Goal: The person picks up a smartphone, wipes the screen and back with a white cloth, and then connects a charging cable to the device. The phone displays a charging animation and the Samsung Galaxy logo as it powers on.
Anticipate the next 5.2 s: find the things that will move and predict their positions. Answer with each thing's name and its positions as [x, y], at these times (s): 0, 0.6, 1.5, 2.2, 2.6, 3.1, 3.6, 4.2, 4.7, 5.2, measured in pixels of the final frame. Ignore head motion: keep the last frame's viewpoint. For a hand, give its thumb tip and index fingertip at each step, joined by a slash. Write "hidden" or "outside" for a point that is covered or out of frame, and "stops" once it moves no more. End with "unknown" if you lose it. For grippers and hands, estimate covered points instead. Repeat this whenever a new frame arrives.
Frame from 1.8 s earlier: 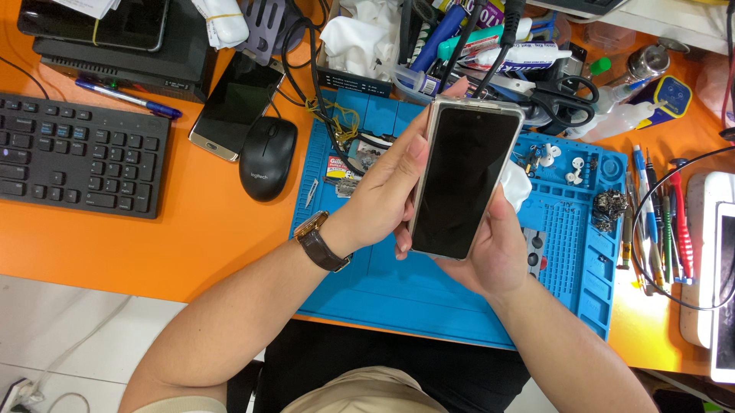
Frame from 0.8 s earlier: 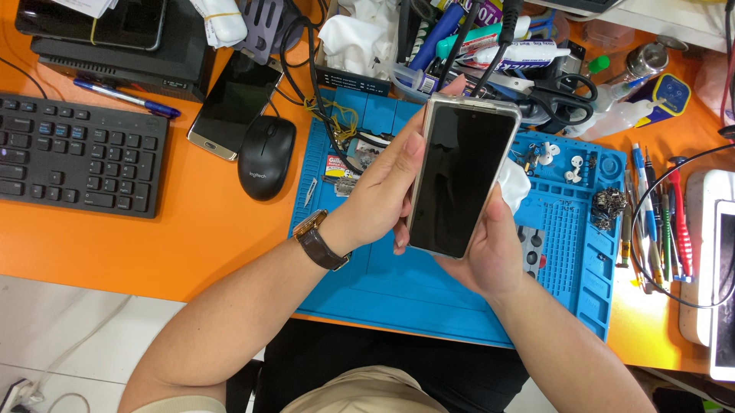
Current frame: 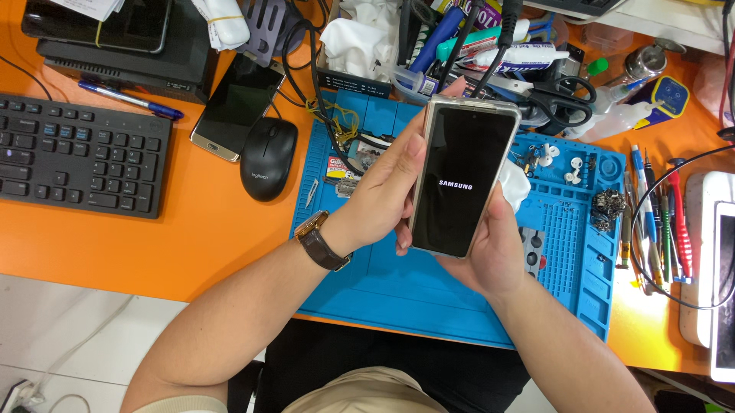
foldable Samsung smartphone: [462, 179] [505, 162] [402, 247] [385, 262] stops
left hand: [425, 148]/[458, 92] [439, 152]/[464, 110] [384, 247]/[383, 259] [356, 281]/[327, 289] [347, 279]/[324, 288] [355, 271]/[325, 286] [322, 285]/[296, 299] [296, 283]/[270, 300] [291, 279]/[270, 296] [264, 262]/[245, 281]
right hand: [489, 185]/[409, 200] [534, 194]/[448, 157] [428, 261]/[423, 227] outside/[473, 397] outside outside [488, 292]/[475, 282] [482, 275]/[459, 267] [513, 309]/[510, 286] [456, 298]/[454, 292]

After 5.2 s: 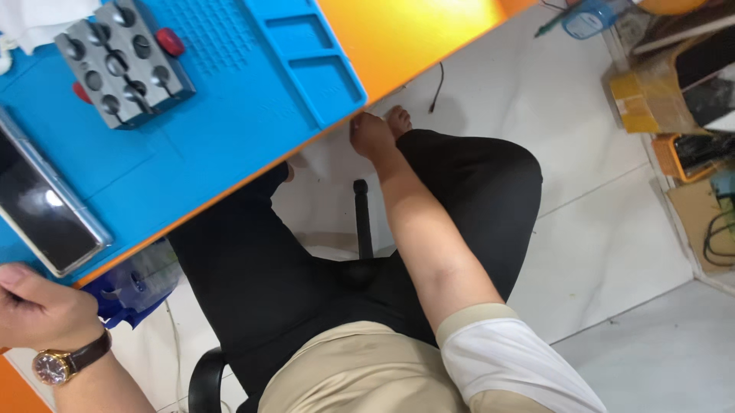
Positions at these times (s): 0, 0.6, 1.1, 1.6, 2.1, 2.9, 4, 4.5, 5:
thin white cable: hidden [395, 126] [386, 108] [428, 133] [408, 133] [379, 140] [391, 105] stops
left hand: [8, 274]/[37, 297] outside/[27, 292] outside/[24, 286] outside/[19, 288] outside/[13, 296] outside/[19, 292] [318, 142]/[318, 134] [391, 230]/[396, 220] [401, 262]/[405, 250]
right hand: [360, 138]/[356, 133] [415, 117]/[414, 124] [406, 137]/[397, 136] [415, 127]/[414, 128] [394, 144]/[388, 137] [350, 161]/[358, 134] [431, 73]/[455, 44] outside outside

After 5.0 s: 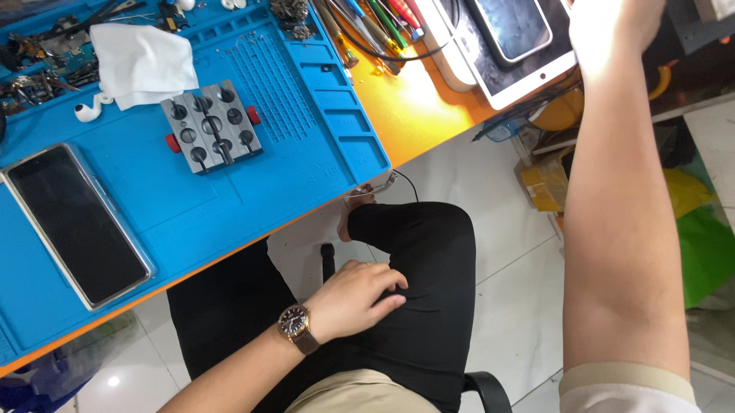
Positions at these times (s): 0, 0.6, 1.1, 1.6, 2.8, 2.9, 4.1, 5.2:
black multi-head charging cable: hidden [468, 209] [458, 223] [614, 77] hidden hidden [226, 347] [206, 353]
white earbud charging case: hidden [431, 186] [402, 193] [576, 51] hidden hidden hidden hidden
left hand: [403, 304]/[402, 296] [447, 216]/[433, 179] [413, 220]/[398, 163] [412, 251]/[408, 193] [321, 304]/[329, 278] [320, 305]/[328, 279] [215, 378]/[242, 334] [66, 312]/[30, 244]
right hand: [606, 3]/[602, 9] [453, 200]/[457, 198] [452, 232]/[444, 199] [587, 72]/[575, 83] outside outside unknown

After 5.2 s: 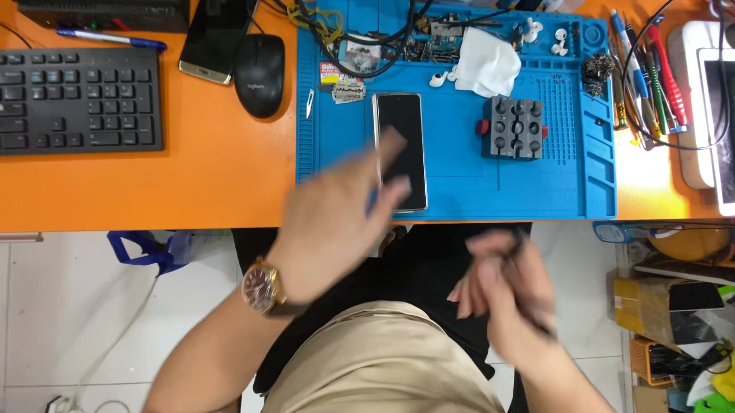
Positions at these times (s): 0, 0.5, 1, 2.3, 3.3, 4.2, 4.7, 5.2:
foldable Samsung smartphone: [401, 149] [401, 149] [411, 61] [392, 52] [411, 76] [362, 24] [380, 63] [375, 39]
white wiping cloth: [487, 63] [487, 63] [487, 63] [487, 63] [487, 63] [487, 63] [473, 68] [508, 23]
black multi-head charging cable: [523, 275] [504, 208] [503, 196] [474, 166] [390, 175] [396, 118] [395, 155] [406, 128]
left hand: [409, 200]/[409, 146] [427, 157]/[411, 73] [422, 49]/[400, 8] [422, 50]/outside [376, 22]/[413, 4] outside/[409, 11] [332, 14]/[417, 41] outside/[420, 24]
right hand: [490, 274]/[476, 255] [480, 198]/[450, 204] [474, 179]/[461, 197] [460, 136]/[460, 121] outside/[424, 2] [459, 10]/[439, 25] [464, 91]/[497, 102] [534, 15]/[531, 24]

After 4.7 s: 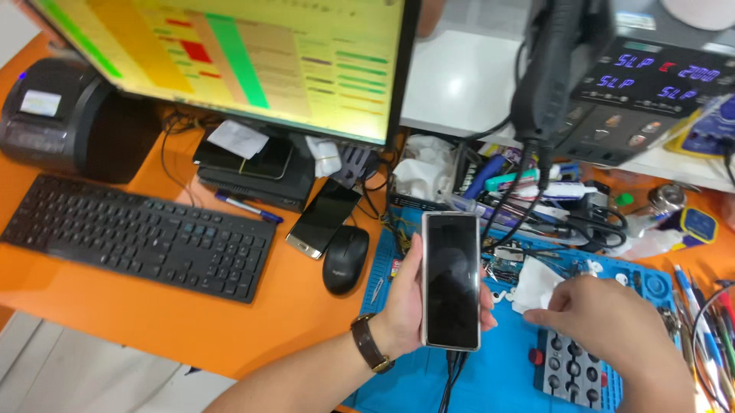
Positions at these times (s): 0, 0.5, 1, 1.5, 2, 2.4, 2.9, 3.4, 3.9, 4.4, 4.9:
foldable Samsung smartphone: [451, 280] [456, 265] [470, 288] [472, 292] [468, 289] [469, 281] [459, 275] [463, 280] [465, 283] [472, 286] [454, 270]
white wiping cloth: [536, 286] [576, 259] [573, 258] hidden hidden hidden hidden hidden hidden hidden hidden
black multi-head charging cable: [452, 376] [468, 367] [445, 394] [445, 401] [444, 394] [463, 384] [478, 376] [474, 377] [468, 381] [455, 383] [456, 375]
left hand: [419, 235]/[488, 278] [422, 234]/[493, 272] [442, 251]/[507, 297] [442, 254]/[510, 298] [437, 250]/[507, 293] [435, 243]/[506, 291] [427, 248]/[495, 277] [432, 252]/[499, 281] [433, 253]/[505, 297] [435, 253]/[505, 294] [407, 250]/[454, 251]
right hand: [526, 313]/[559, 332] [600, 271]/[597, 276] [576, 259]/[597, 260] [465, 150]/[442, 139] [547, 260]/[542, 242] [534, 270]/[519, 254] [546, 283]/[542, 282] [543, 301]/[539, 294] [522, 282]/[516, 285] [502, 289]/[497, 295] [495, 306]/[447, 276]

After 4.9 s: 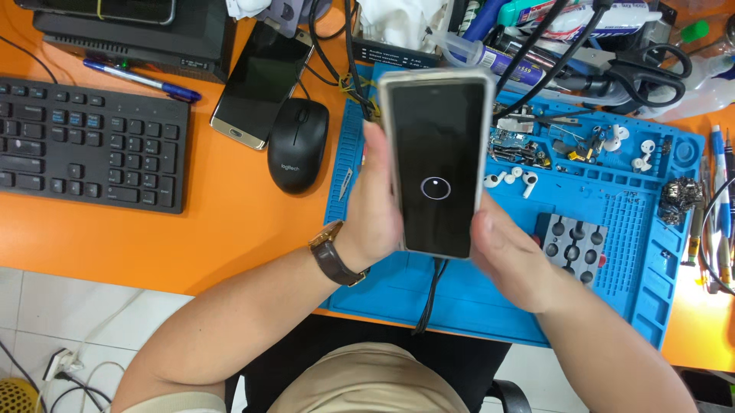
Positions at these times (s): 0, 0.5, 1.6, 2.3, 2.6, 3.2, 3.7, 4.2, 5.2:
foldable Samsung smartphone: [436, 163] [459, 165] [475, 153] [448, 149] [446, 147] [455, 162] [452, 163] [454, 159] [460, 164]
black multi-head charging cable: [433, 293] [437, 298] [481, 323] [475, 304] [474, 302] [454, 296] [454, 296] [464, 302] [466, 300]
left hand: [368, 139]/[437, 134] [473, 191]/[454, 59] [434, 185]/[437, 48] [353, 96]/[412, 73] [346, 97]/[359, 71] [358, 106]/[428, 95] [360, 97]/[433, 95] [381, 87]/[383, 78] [388, 115]/[411, 139]
right hand: [490, 211]/[426, 169] [470, 222]/[455, 121] [547, 174]/[496, 121] [541, 179]/[511, 115] [537, 174]/[503, 116] [476, 202]/[485, 136] [483, 200]/[478, 143] [504, 177]/[483, 140] [507, 169]/[483, 150]

